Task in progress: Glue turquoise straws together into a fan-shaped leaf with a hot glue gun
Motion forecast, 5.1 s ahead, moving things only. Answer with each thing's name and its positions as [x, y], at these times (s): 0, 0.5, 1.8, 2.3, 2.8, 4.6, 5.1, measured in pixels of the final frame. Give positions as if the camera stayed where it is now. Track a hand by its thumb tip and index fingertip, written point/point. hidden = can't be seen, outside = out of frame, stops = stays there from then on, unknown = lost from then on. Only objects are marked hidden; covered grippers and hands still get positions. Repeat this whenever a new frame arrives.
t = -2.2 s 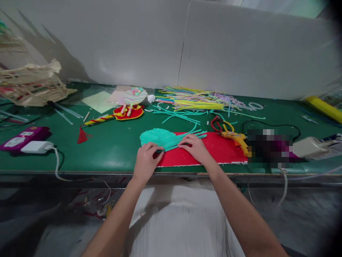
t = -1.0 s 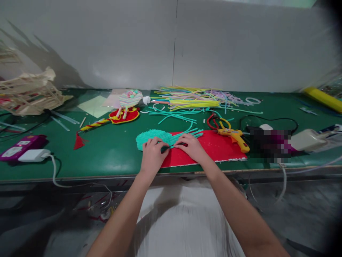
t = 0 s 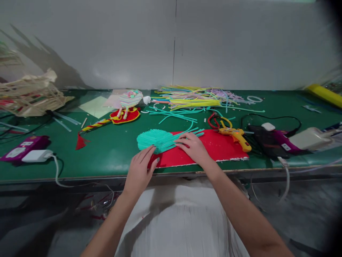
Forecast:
turquoise fan-shaped straw leaf: [160, 140] [158, 141] [164, 132] [167, 131] [166, 131] [176, 123] [176, 122]
yellow hot glue gun: [236, 133] [236, 133] [236, 133] [234, 133] [234, 133] [202, 118] [201, 118]
left hand: [157, 160]/[158, 148] [156, 165]/[159, 153] [158, 129]/[156, 126] [160, 132]/[157, 128] [165, 133]/[157, 127] [171, 123]/[169, 125] [171, 123]/[169, 126]
right hand: [176, 145]/[173, 143] [176, 154]/[171, 147] [183, 144]/[179, 142] [235, 133]/[232, 129] [237, 138]/[240, 139] [204, 130]/[207, 120] [204, 130]/[206, 120]

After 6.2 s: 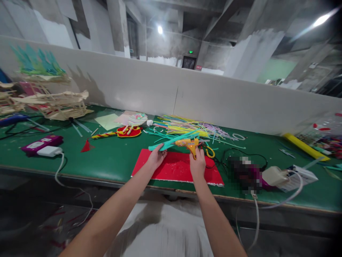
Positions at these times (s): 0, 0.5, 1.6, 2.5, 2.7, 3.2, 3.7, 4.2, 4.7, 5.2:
turquoise fan-shaped straw leaf: [168, 144] [168, 144] [165, 150] [159, 154] stops
yellow hot glue gun: [190, 143] [192, 144] [207, 149] [205, 153] stops
left hand: [163, 145]/[162, 145] [163, 144]/[162, 145] [162, 150]/[159, 148] [160, 157]/[159, 155] [160, 159]/[160, 157] [161, 160]/[161, 159] stops
right hand: [192, 153]/[195, 146] [194, 153]/[196, 146] [202, 155]/[209, 151] [171, 161]/[169, 159] [171, 161]/[170, 160] [171, 160]/[169, 159] [170, 161]/[169, 160] [164, 167]/[165, 156] [164, 168]/[164, 158] [194, 157]/[195, 152]

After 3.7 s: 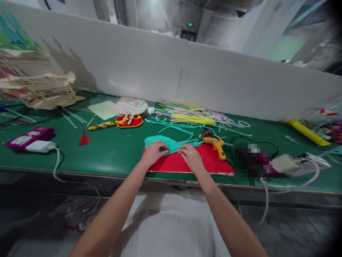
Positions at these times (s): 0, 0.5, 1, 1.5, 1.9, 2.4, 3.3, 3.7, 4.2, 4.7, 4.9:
yellow hot glue gun: [216, 143] [216, 143] [216, 143] [216, 141] [217, 141] [223, 140] stops
right hand: [179, 151]/[176, 151] [173, 159]/[173, 147] [173, 160]/[172, 148] [204, 147]/[205, 141] [221, 152]/[223, 150] [222, 143]/[226, 141] [175, 148]/[177, 147] [176, 149]/[177, 147] [174, 150]/[172, 150] [172, 152]/[170, 152] [172, 152]/[170, 152]

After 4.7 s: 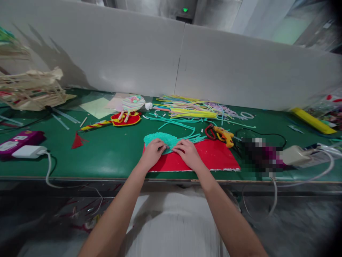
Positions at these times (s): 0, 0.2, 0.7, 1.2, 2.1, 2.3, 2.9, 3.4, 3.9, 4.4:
left hand: [166, 146]/[168, 149] [166, 146]/[169, 150] [166, 146]/[169, 150] [167, 147]/[169, 150] [168, 147]/[170, 151] [169, 149]/[171, 150] [157, 139]/[162, 141] [146, 137]/[146, 132] [154, 139]/[151, 130] [151, 140]/[153, 133]
right hand: [173, 150]/[172, 150] [173, 150]/[172, 150] [173, 150]/[171, 150] [173, 149]/[172, 150] [179, 143]/[177, 144] [179, 144]/[178, 143] [183, 141]/[182, 143] [187, 139]/[184, 143] [189, 138]/[185, 141] [188, 127]/[186, 127]

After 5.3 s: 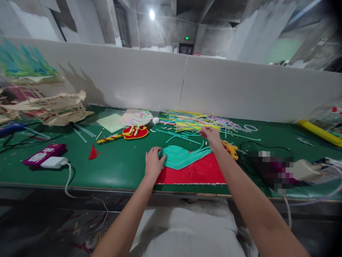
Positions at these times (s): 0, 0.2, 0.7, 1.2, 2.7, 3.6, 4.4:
yellow hot glue gun: [231, 148] [231, 148] [231, 148] [231, 148] [230, 148] [209, 134] [207, 138]
single turquoise straw: hidden hidden [206, 144] hidden [205, 167] stops
left hand: [164, 155]/[163, 149] [163, 151]/[161, 144] [163, 153]/[162, 150] [165, 152]/[163, 150] [165, 152]/[163, 145] [166, 151]/[163, 149] [173, 150]/[169, 147]
right hand: [201, 126]/[202, 129] [198, 132]/[197, 132] [199, 149]/[192, 146] [188, 162]/[186, 161] [232, 144]/[235, 147] [208, 144]/[212, 138] [208, 145]/[207, 143]

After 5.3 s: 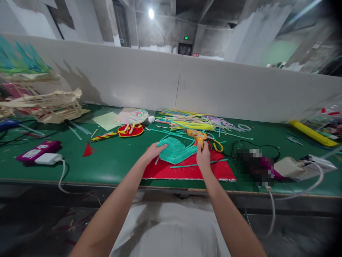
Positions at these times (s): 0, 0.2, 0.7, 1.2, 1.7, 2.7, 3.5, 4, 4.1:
turquoise fan-shaped straw leaf: [175, 150] [175, 150] [167, 140] [165, 140] stops
yellow hot glue gun: [199, 136] [199, 136] [197, 137] [188, 143] [188, 143] [189, 143] [192, 142] [194, 141] [194, 140]
left hand: [170, 145]/[169, 145] [169, 145]/[168, 146] [160, 141]/[161, 140] [160, 142]/[163, 141] [161, 141]/[163, 141] [161, 141]/[162, 140] [160, 140]/[160, 140] stops
right hand: [199, 143]/[200, 141] [200, 143]/[200, 141] [190, 146]/[200, 141] [186, 151]/[192, 144] [187, 152]/[192, 144] [189, 152]/[192, 144] [191, 151]/[195, 143] stops

